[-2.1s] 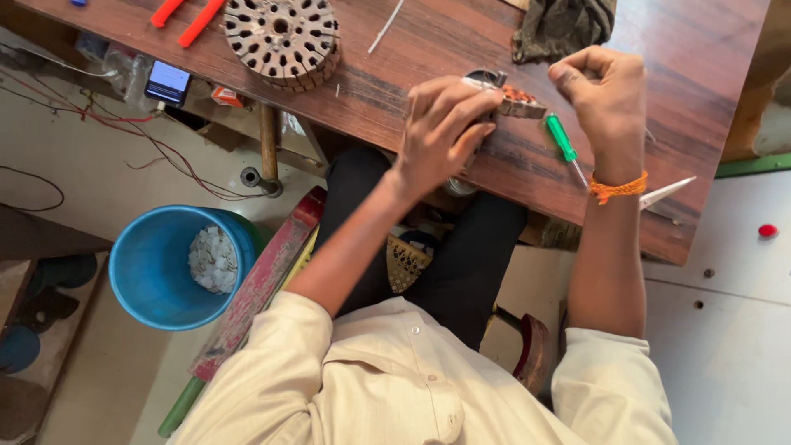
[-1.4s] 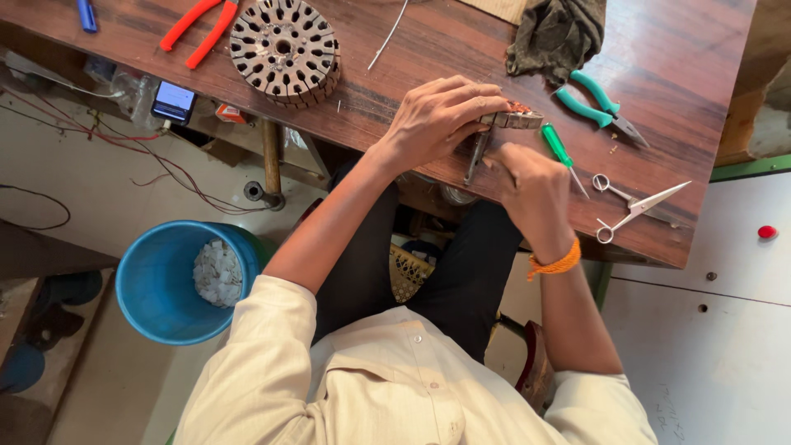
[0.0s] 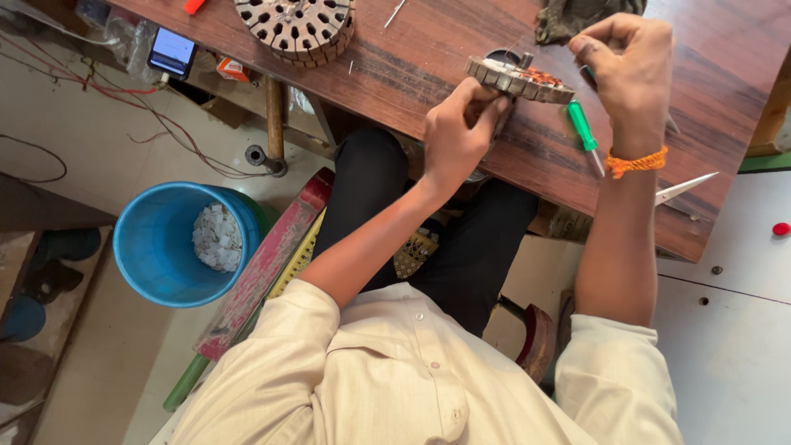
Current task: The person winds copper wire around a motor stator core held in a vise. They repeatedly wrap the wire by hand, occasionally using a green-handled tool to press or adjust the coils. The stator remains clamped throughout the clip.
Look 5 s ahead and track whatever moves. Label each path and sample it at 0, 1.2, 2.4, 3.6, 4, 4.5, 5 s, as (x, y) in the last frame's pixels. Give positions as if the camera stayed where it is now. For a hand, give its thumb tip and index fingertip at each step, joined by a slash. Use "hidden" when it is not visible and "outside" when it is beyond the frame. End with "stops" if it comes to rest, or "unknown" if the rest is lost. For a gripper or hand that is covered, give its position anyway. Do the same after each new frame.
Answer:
thin copper wire: (559, 57) (515, 150) (579, 68) (519, 129) (534, 61) (582, 66) (537, 102)
left hand: (504, 99)/(495, 100) (506, 131)/(506, 120) (522, 102)/(553, 66) (495, 129)/(495, 120) (498, 101)/(494, 101) (522, 104)/(548, 61) (514, 102)/(533, 68)
right hand: (576, 40)/(579, 45) (519, 163)/(522, 161) (609, 63)/(605, 61) (542, 137)/(543, 137) (547, 53)/(546, 48) (602, 57)/(601, 58) (549, 112)/(546, 107)

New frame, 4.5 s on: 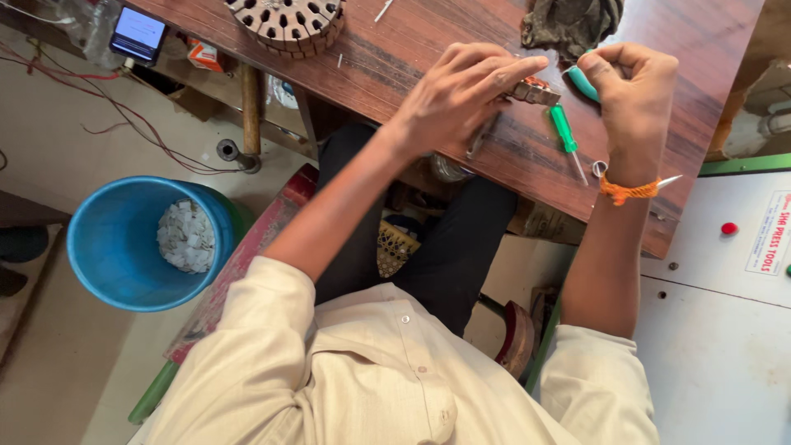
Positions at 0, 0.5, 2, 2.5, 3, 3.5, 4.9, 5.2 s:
thin copper wire: (564, 70) (524, 104) (531, 59) (543, 88) (498, 132) (505, 123) (552, 94) (505, 139)
left hand: (509, 105)/(538, 64) (500, 103)/(520, 71) (492, 99)/(491, 97) (502, 100)/(534, 52) (489, 105)/(526, 100) (481, 119)/(476, 115) (498, 98)/(532, 58) (495, 97)/(520, 63)
right hand: (582, 63)/(581, 64) (535, 114)/(532, 109) (545, 52)/(546, 49) (560, 88)/(561, 91) (496, 136)/(502, 134) (531, 119)/(535, 125) (572, 102)/(572, 96) (515, 148)/(510, 141)

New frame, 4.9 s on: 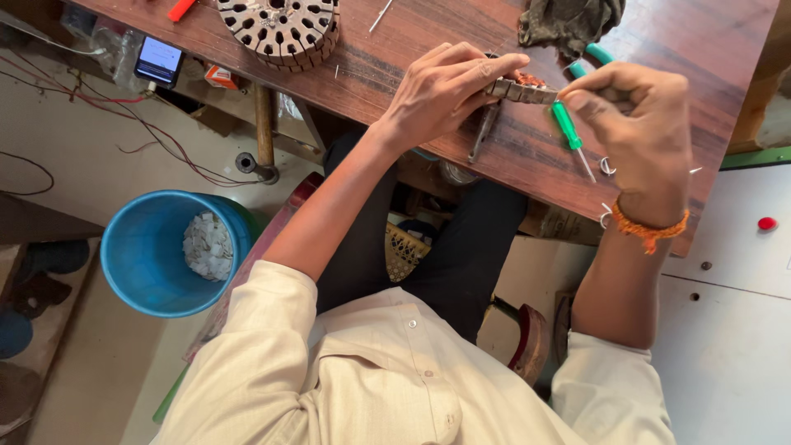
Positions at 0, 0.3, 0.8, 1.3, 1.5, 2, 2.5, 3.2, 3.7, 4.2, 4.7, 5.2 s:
thin copper wire: (549, 90) (504, 139) (495, 135) (478, 147) (478, 148) (477, 139) (479, 134) (474, 137) (484, 144) (507, 97) (523, 53) (547, 80)
left hand: (497, 98)/(526, 56) (494, 97)/(515, 62) (488, 106)/(517, 75) (470, 114)/(484, 73) (473, 115)/(485, 74) (468, 102)/(485, 66) (468, 94)/(487, 65) (462, 86)/(479, 57) (461, 121)/(492, 113) (485, 110)/(484, 100) (492, 96)/(486, 90) (503, 96)/(534, 52)
right hand: (569, 97)/(570, 92) (515, 147)/(509, 141) (504, 147)/(498, 142) (479, 166)/(479, 156) (478, 165)/(478, 155) (480, 156)/(478, 145) (480, 156)/(477, 148) (477, 157)/(476, 149) (483, 155)/(486, 152) (529, 97)/(527, 100) (541, 42)/(544, 42) (569, 80)/(568, 86)

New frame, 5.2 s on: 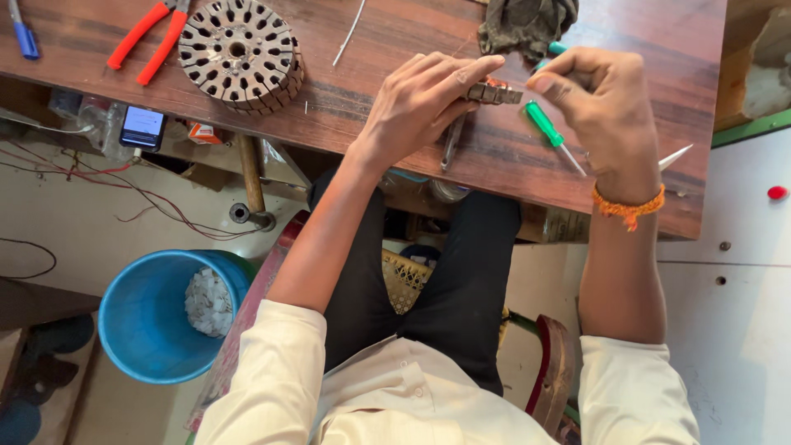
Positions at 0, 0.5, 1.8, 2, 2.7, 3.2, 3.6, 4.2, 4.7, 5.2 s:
thin copper wire: (514, 83) (471, 139) (484, 76) (484, 65) (516, 90) (494, 126) (484, 159) (486, 76) (493, 72) (515, 42)
left hand: (475, 105)/(495, 58) (464, 133)/(490, 116) (474, 119)/(473, 112) (474, 109)/(471, 101) (477, 106)/(494, 68) (480, 103)/(500, 72) (479, 143)/(483, 131) (472, 113)/(470, 111) (482, 125)/(481, 125) (482, 103)/(476, 100)
right hand: (536, 79)/(536, 85) (472, 143)/(473, 139) (490, 62)/(493, 61) (491, 53)/(492, 49) (535, 92)/(538, 93) (498, 133)/(499, 131) (489, 166)/(487, 160) (493, 63)/(498, 67) (495, 58)/(504, 61) (531, 17)/(536, 19)

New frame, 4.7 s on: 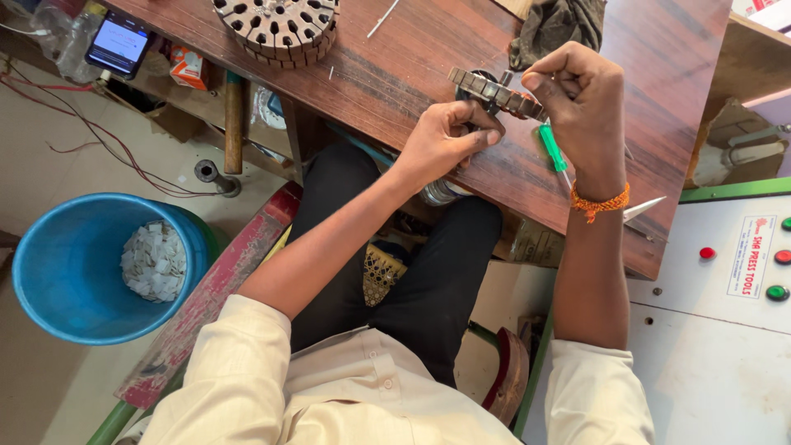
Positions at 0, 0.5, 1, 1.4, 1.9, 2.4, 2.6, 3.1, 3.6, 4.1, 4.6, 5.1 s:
thin copper wire: (520, 87) (544, 64) (563, 91) (499, 146) (505, 155) (519, 78) (525, 75) (578, 83) (507, 160) (499, 156) (536, 71) (527, 69)
left hand: (498, 134)/(494, 135) (502, 114)/(496, 109) (511, 117)/(535, 78) (511, 116)/(533, 82) (489, 146)/(483, 137) (496, 124)/(490, 121) (499, 115)/(489, 118) (513, 111)/(552, 75) (503, 115)/(528, 87) (485, 148)/(486, 140) (490, 120)/(483, 118) (524, 120)/(550, 70)
right hand: (526, 73)/(534, 78) (561, 44)/(566, 48) (593, 90)/(595, 95) (501, 158)/(500, 154) (527, 165)/(529, 165) (532, 63)/(536, 67) (537, 62)/(540, 65) (606, 76)/(607, 83) (513, 172)/(510, 167) (518, 174)/(513, 171) (550, 58)/(552, 59) (536, 63)/(534, 62)

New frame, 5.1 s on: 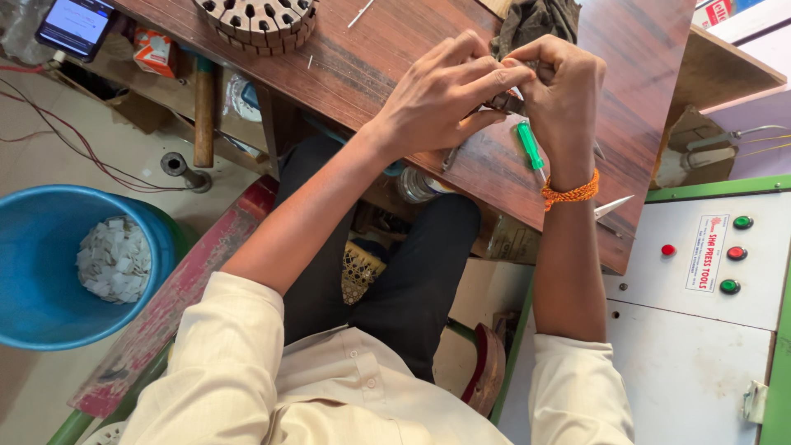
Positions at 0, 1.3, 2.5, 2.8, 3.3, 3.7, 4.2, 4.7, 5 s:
thin copper wire: (507, 67) (506, 66) (519, 112) (506, 128) (466, 161) (485, 155) (486, 91) (488, 86) (522, 93)
left hand: (504, 117)/(530, 67) (492, 112)/(510, 41) (487, 104)/(526, 35) (488, 105)/(536, 63) (470, 141)/(504, 132) (463, 147)/(461, 145) (469, 122)/(464, 119) (462, 127)/(457, 117) (469, 113)/(513, 70)
right hand: (515, 61)/(514, 60) (521, 61)/(524, 62) (520, 114)/(525, 116) (508, 132)/(509, 135) (475, 172)/(470, 165) (508, 163)/(507, 163) (499, 87)/(500, 82) (500, 75)/(500, 75) (540, 88)/(537, 90)

